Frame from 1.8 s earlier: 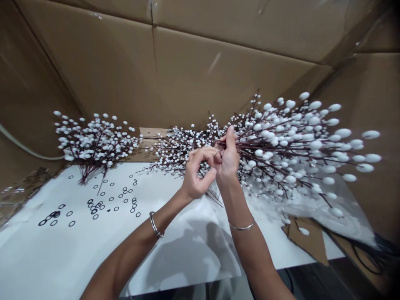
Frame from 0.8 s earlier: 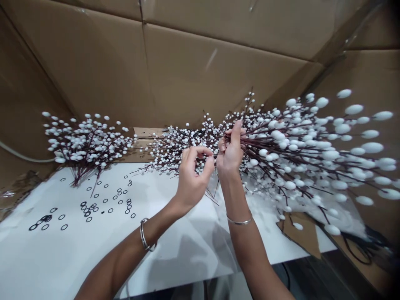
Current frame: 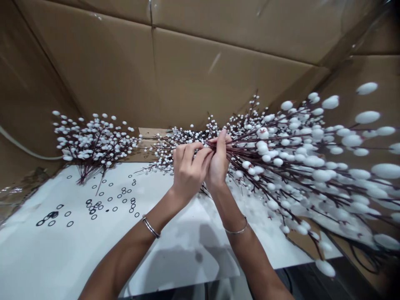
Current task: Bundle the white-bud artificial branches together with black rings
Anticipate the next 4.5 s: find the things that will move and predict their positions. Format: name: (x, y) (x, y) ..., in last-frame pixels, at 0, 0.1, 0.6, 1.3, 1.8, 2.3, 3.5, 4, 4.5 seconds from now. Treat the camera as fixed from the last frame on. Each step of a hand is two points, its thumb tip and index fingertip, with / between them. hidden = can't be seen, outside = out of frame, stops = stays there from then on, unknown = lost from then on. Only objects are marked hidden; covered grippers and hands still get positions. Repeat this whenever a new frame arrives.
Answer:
bunch of white-bud branches: (303, 160) (303, 160) (300, 154) (286, 140) (290, 110) (296, 98) (250, 127) (268, 132) (314, 159)
left hand: (209, 155)/(212, 151) (209, 155)/(211, 151) (210, 157)/(210, 152) (202, 156)/(202, 157) (221, 157)/(220, 156) (222, 165)/(222, 163) (211, 157)/(210, 157) (211, 154)/(211, 156) (210, 155)/(212, 154)
right hand: (226, 131)/(214, 145) (224, 132)/(211, 144) (230, 131)/(208, 141) (236, 122)/(214, 138) (240, 121)/(226, 153) (248, 128)/(232, 166) (224, 121)/(212, 148) (225, 122)/(209, 142) (238, 128)/(214, 134)

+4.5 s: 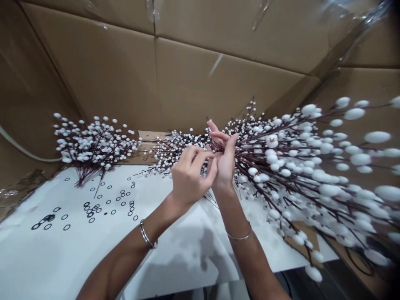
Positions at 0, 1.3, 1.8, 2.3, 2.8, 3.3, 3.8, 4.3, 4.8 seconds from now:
bunch of white-bud branches: (306, 163) (309, 151) (307, 147) (256, 136) (253, 132) (239, 133) (244, 134) (243, 119) (245, 115)
left hand: (210, 159)/(212, 157) (212, 173)/(221, 168) (215, 176)/(220, 171) (209, 188)/(204, 199) (197, 196)/(189, 207) (196, 199)/(187, 209) (195, 191)/(187, 201) (179, 175)/(177, 181) (177, 182)/(176, 197)
right hand: (237, 133)/(214, 138) (241, 134)/(220, 149) (240, 133)/(225, 150) (224, 132)/(216, 153) (216, 136)/(212, 158) (210, 139)/(210, 157) (213, 139)/(213, 156) (199, 142)/(198, 165) (204, 143)/(213, 181)

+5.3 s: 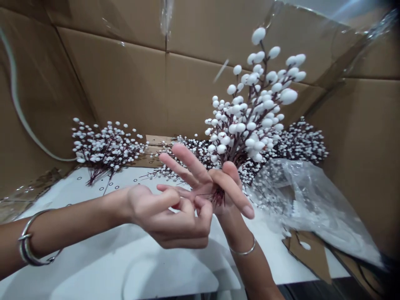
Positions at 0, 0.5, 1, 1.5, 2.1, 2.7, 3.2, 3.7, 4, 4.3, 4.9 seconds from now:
bunch of white-bud branches: (247, 115) (259, 116) (260, 121) (268, 146) (258, 132) (250, 118) (260, 108) (236, 134) (258, 148) (296, 149) (297, 134)
small black elastic ring: (206, 194) (210, 199) (206, 184) (209, 168) hidden hidden (182, 198) (196, 184) (202, 179) (209, 173) (199, 164)
left hand: (195, 208)/(193, 210) (200, 219)/(199, 219) (196, 195)/(192, 205) (193, 187)/(201, 186) (189, 182)/(193, 185) (179, 181)/(184, 195) (169, 208)/(164, 213) unknown
right hand: (232, 157)/(231, 203) (241, 156)/(232, 207) (234, 151)/(235, 198) (230, 140)/(213, 138) (213, 144)/(198, 158) (200, 157)/(190, 199) (199, 186)/(191, 242) (189, 167)/(165, 195) (203, 149)/(175, 144) (218, 141)/(193, 128) (202, 146)/(184, 136)

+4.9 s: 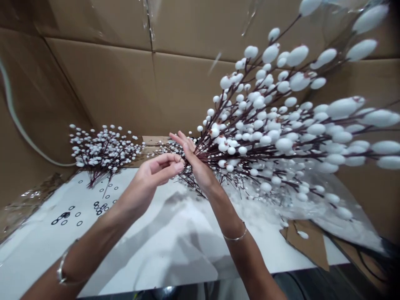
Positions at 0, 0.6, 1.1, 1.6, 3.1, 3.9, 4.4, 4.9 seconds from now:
bunch of white-bud branches: (275, 123) (249, 114) (235, 117) (212, 129) (229, 127) (204, 126) (201, 125) (221, 114)
small black elastic ring: (182, 160) (178, 163) hidden hidden hidden hidden hidden (192, 165)
left hand: (184, 165)/(184, 163) (179, 163)/(176, 169) (180, 171)/(189, 167) (179, 177)/(182, 173) (183, 181)/(178, 179) (179, 184)/(180, 176) (184, 179)/(186, 167) (185, 182)/(192, 168)
right hand: (186, 142)/(170, 134) (174, 151)/(160, 147) (179, 154)/(167, 151) (177, 160)/(166, 160) (173, 164)/(169, 160) (174, 156)/(164, 158) (180, 147)/(162, 139) (193, 135)/(180, 152)

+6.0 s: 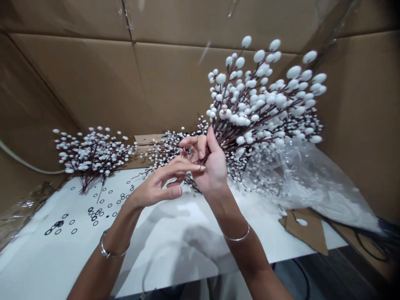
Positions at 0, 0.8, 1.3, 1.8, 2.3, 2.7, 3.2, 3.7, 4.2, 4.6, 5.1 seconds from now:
bunch of white-bud branches: (253, 104) (273, 107) (264, 100) (248, 116) (237, 125) (242, 116) (234, 104) (183, 80) (208, 84) (206, 87) (209, 82)
small black elastic ring: (201, 168) (212, 161) (213, 163) (205, 161) (194, 165) (190, 154) hidden hidden hidden hidden hidden
left hand: (183, 191)/(200, 170) (209, 199)/(212, 164) (206, 187)/(214, 168) (199, 179)/(207, 165) (214, 199)/(198, 166) (162, 162)/(170, 165) (171, 165)/(173, 162) (178, 170)/(181, 170) (175, 173)/(176, 168) (179, 179)/(179, 177) (183, 185)/(184, 186)
right hand: (209, 128)/(203, 156) (218, 120)/(206, 141) (222, 118)/(206, 138) (213, 119)/(196, 139) (201, 125)/(178, 130) (190, 130)/(162, 128) (170, 141)/(153, 138) (160, 157)/(155, 164) (169, 145)/(174, 161) (179, 136)/(172, 161) (189, 134)/(171, 168)

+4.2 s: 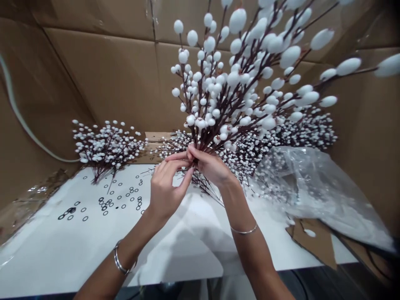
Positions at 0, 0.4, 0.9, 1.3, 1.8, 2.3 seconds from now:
bunch of white-bud branches: (234, 88) (235, 90) (242, 86) (251, 81) (227, 78) (154, 123)
left hand: (191, 171)/(191, 166) (196, 176)/(198, 175) (200, 183)/(204, 184) (197, 170)/(200, 166) (201, 165)/(199, 168) (175, 172)/(174, 165)
right hand: (190, 143)/(192, 159) (202, 135)/(192, 158) (217, 133)/(193, 165) (198, 138)/(195, 156) (191, 141)/(192, 153) (167, 166)/(167, 160)

